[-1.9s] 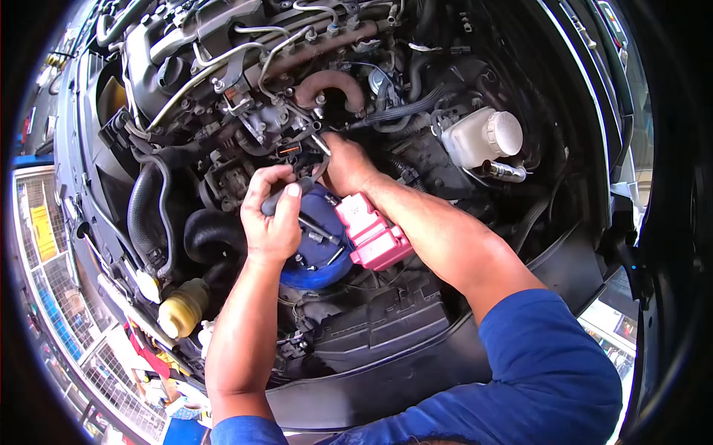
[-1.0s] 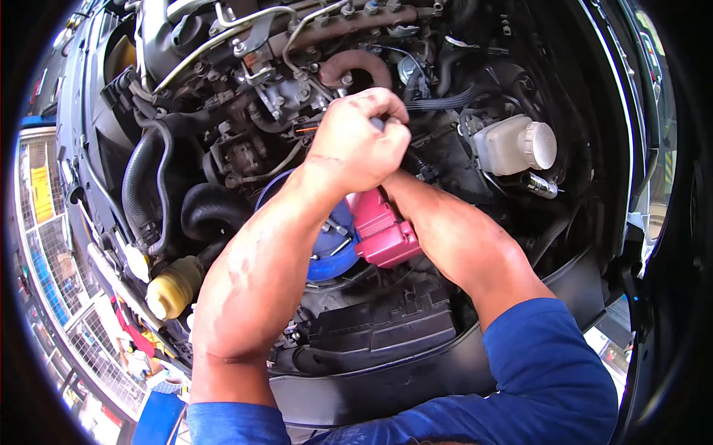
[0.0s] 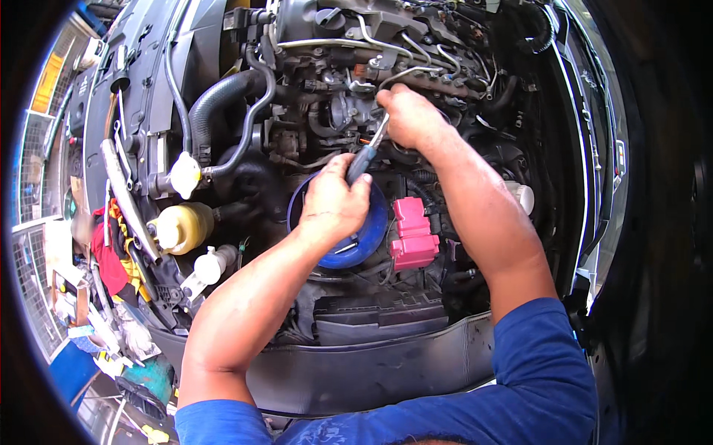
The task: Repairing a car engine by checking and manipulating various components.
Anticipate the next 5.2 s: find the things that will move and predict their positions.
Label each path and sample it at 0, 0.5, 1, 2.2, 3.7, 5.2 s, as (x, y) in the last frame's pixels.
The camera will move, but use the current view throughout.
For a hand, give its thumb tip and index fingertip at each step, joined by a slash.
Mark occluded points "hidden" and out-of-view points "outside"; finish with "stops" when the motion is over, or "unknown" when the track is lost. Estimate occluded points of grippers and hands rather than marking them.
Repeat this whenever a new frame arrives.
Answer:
ratchet wrench with dark grip and socket: (371, 148) (353, 126) (347, 121) (312, 246) hidden (308, 244)
left hand: (363, 176)/(348, 157) (338, 156)/(323, 137) (322, 135)/(323, 129) (284, 264)/(290, 247) unknown
right hand: (390, 119)/(384, 105) (383, 116)/(383, 102) (380, 108)/(382, 97) (357, 255)/(355, 225) (447, 130)/(452, 128) (405, 170)/(414, 159)

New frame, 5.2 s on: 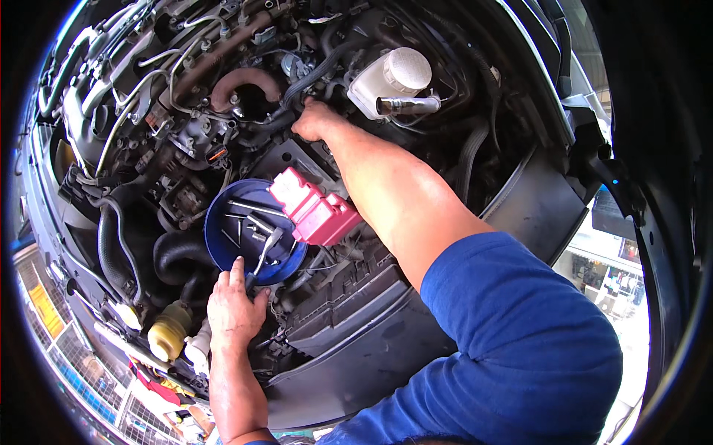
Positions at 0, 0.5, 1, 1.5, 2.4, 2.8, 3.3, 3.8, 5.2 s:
ratchet wrench with dark grip and socket: (257, 269) (271, 255) (281, 238) (287, 239) (289, 231) (284, 241) stops
corrugated wiring harness with metal brackets: hidden hidden outside outside hidden outside (166, 1) outside (206, 83)
left hand: (264, 293)/(237, 258) (266, 288)/(238, 252) (269, 289)/(237, 254) (270, 295)/(245, 261) (269, 291)/(241, 256) (257, 294)/(222, 258) (235, 37)/(222, 51) outside/(205, 12) (209, 53)/(246, 46)

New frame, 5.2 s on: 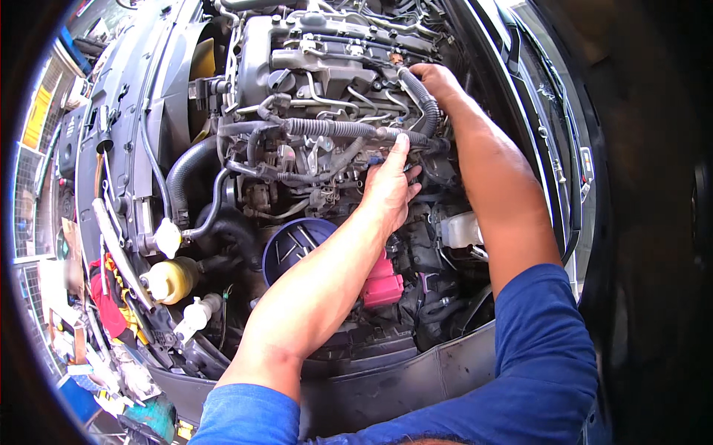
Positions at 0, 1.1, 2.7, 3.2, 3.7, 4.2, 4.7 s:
corrugated wiring harness with metal brackets: (348, 130) (357, 146) (376, 145) stops
left hand: (401, 135)/(408, 143) (401, 196)/(385, 184) (197, 328)/(176, 307) (194, 328)/(177, 310) (193, 333)/(176, 313) (195, 335)/(179, 316) (194, 338)/(177, 319)
right hand: (402, 83)/(405, 74) (450, 111)/(454, 100) (317, 252)/(309, 244) (309, 279)/(303, 277) (305, 283)/(301, 279) (305, 286)/(300, 277) (295, 273)/(292, 264)

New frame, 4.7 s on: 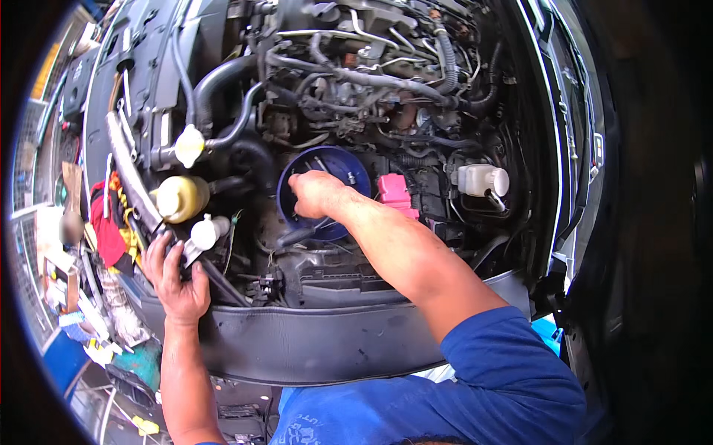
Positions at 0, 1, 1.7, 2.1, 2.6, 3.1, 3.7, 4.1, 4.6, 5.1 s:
left hand: (196, 266)/(181, 243) (410, 40)/(411, 30) (406, 43)/(413, 28) (409, 45)/(412, 27) (403, 46)/(409, 27) (413, 50)/(416, 29) (410, 48)/(415, 31) (410, 47)/(414, 30) (414, 46)/(415, 30) (427, 48)/(427, 31)
right hand: (305, 204)/(302, 196) (433, 41)/(432, 39) (433, 39)/(428, 37) (431, 35)/(430, 38) (424, 33)/(421, 36) (431, 37)/(429, 37) (432, 37)/(429, 34) (430, 38)/(424, 39) (432, 38)/(426, 40) (437, 42)/(432, 44)

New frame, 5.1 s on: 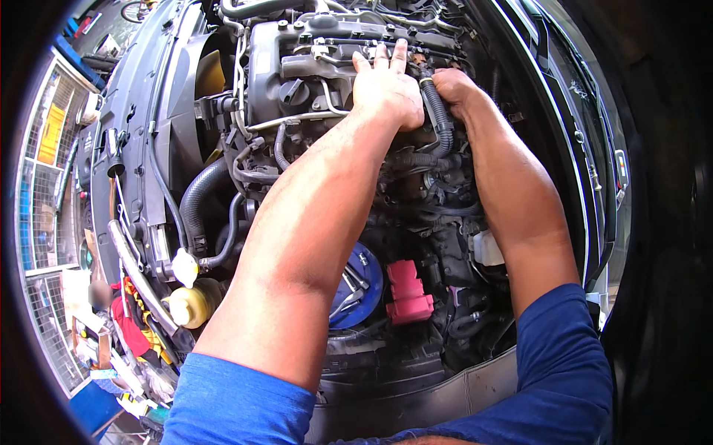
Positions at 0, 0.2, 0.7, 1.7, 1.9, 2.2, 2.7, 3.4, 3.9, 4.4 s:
corrugated wiring harness with metal brackets: (404, 160) (404, 160) (404, 160) (346, 166) (360, 165) (355, 163) (357, 162) (399, 154) stops
left hand: (407, 102)/(404, 80) (389, 103)/(389, 80) (392, 105)/(392, 76) (434, 145)/(413, 107) (451, 142)/(418, 97) (453, 144)/(424, 94) (449, 150)/(429, 98) (399, 99)/(393, 82) (392, 97)/(389, 75) (393, 98)/(390, 72)
right hand: (420, 86)/(416, 89) (409, 85)/(403, 89) (406, 82)/(404, 83) (410, 85)/(408, 90) (417, 86)/(417, 92) (415, 83)/(417, 86) (416, 80)/(417, 84) (406, 79)/(405, 81) stops

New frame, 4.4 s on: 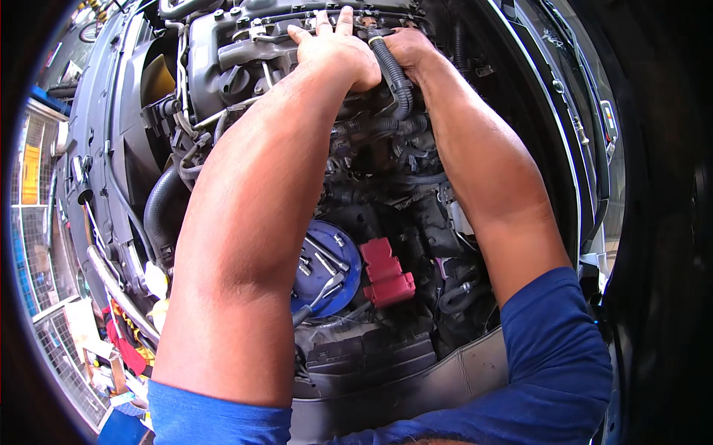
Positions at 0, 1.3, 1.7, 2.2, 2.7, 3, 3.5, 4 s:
left hand: (353, 65)/(349, 39) (367, 70)/(354, 43) (366, 67)/(354, 40) (365, 74)/(353, 47) (367, 67)/(354, 39) (367, 73)/(358, 40) (362, 70)/(353, 42) (353, 76)/(343, 49)

